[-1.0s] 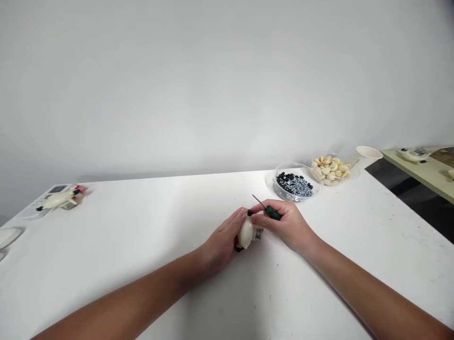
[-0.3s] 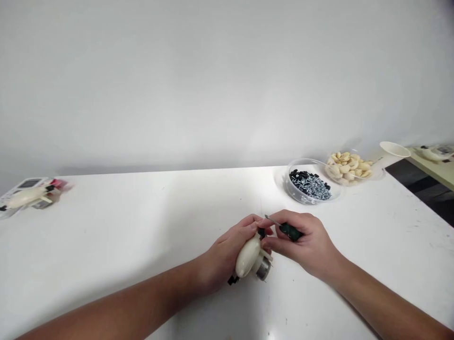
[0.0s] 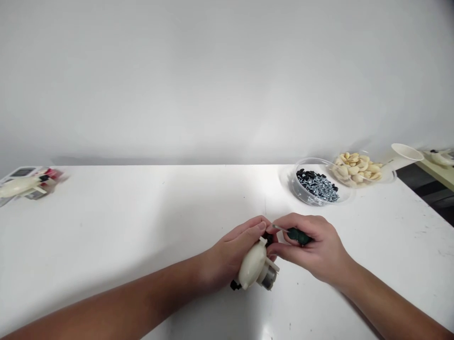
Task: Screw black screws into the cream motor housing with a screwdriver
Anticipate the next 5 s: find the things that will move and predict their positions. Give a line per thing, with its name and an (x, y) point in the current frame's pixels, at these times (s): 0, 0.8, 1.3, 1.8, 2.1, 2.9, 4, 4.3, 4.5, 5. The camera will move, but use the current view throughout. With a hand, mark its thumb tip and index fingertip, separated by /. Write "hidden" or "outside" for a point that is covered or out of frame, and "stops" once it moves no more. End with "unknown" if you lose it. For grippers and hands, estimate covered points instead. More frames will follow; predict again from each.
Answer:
cream motor housing: (255, 265) (250, 256) (249, 259) (252, 261) (253, 255) (255, 258) (250, 251) (239, 223) stops
green-handled screwdriver: (294, 233) (292, 238) (293, 238) (293, 236) (292, 228) (297, 238) (294, 227) (284, 223) stops
left hand: (269, 224)/(269, 245) (259, 209)/(270, 241) (260, 219)/(267, 242) (261, 234)/(269, 238) (266, 238)/(272, 238) (265, 230)/(277, 242) (260, 228)/(270, 235) (246, 204)/(252, 208) stops
right hand: (268, 248)/(270, 236) (270, 241)/(267, 228) (271, 247)/(271, 234) (270, 245)/(271, 235) (269, 241)/(268, 227) (274, 244)/(271, 232) (278, 238)/(282, 226) (282, 233)/(277, 227) (282, 228)/(276, 220) (284, 227)/(276, 220)

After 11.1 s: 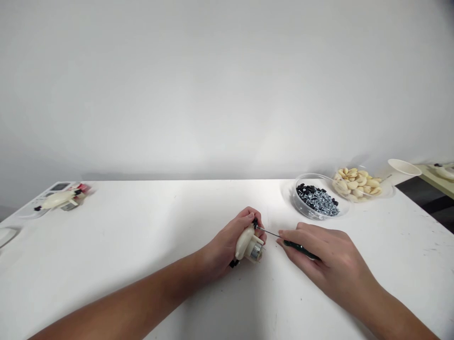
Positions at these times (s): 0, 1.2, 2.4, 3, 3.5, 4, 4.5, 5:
right hand: (290, 242)/(281, 240) (285, 246)/(281, 241) (278, 240)/(286, 252) (279, 234)/(292, 253) (281, 232)/(285, 257) (284, 241)/(287, 243) (279, 243)/(293, 254) (275, 233)/(285, 250)

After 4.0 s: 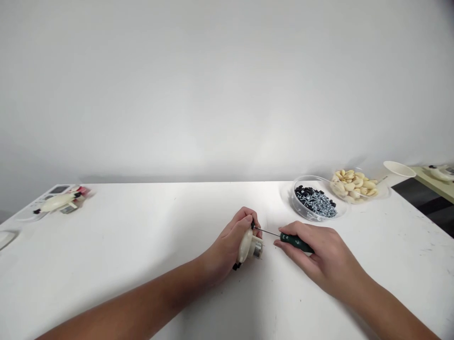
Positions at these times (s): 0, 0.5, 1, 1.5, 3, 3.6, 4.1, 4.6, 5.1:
left hand: (252, 214)/(256, 227) (252, 215)/(256, 228) (252, 216)/(256, 229) (252, 216)/(256, 227) (254, 216)/(255, 226) (254, 217)/(257, 230) (247, 215)/(255, 227) (254, 216)/(263, 215) (252, 215)/(259, 229)
right hand: (282, 242)/(285, 244) (278, 244)/(292, 255) (274, 234)/(284, 251) (280, 245)/(287, 249) (281, 248)/(283, 250) (274, 236)/(290, 251) (273, 234)/(287, 248) (276, 228)/(288, 240) (281, 237)/(287, 244)

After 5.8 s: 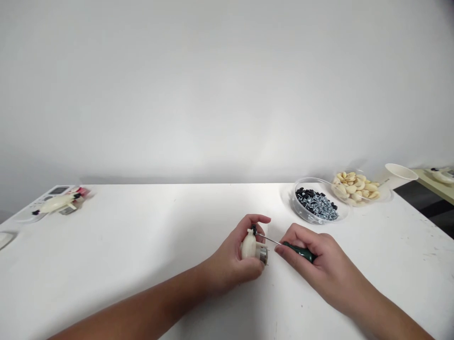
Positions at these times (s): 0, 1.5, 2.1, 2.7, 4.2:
left hand: (257, 270)/(268, 225) (258, 277)/(271, 231) (255, 258)/(261, 220) (260, 264)/(265, 222) (254, 273)/(269, 222)
right hand: (277, 243)/(294, 261) (277, 238)/(294, 255) (284, 245)/(287, 247) (286, 250)/(279, 247) (279, 246)/(286, 254)

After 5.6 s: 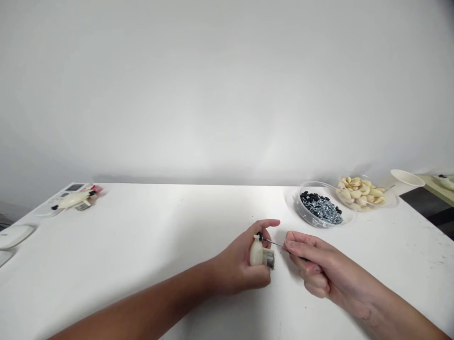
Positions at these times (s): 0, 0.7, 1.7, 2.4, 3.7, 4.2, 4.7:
cream motor housing: (260, 255) (266, 269) (282, 257) (282, 262) (277, 276) stops
green-handled screwdriver: (294, 252) (307, 236) (305, 240) (297, 243) (291, 265) stops
left hand: (266, 281)/(277, 229) (276, 275)/(274, 228) (283, 284)/(283, 263) (271, 261)/(275, 250) (269, 248)/(267, 253) stops
right hand: (285, 242)/(306, 258) (299, 243)/(301, 238) (281, 250)/(295, 249) (278, 238)/(284, 255) (275, 246)/(259, 288) stops

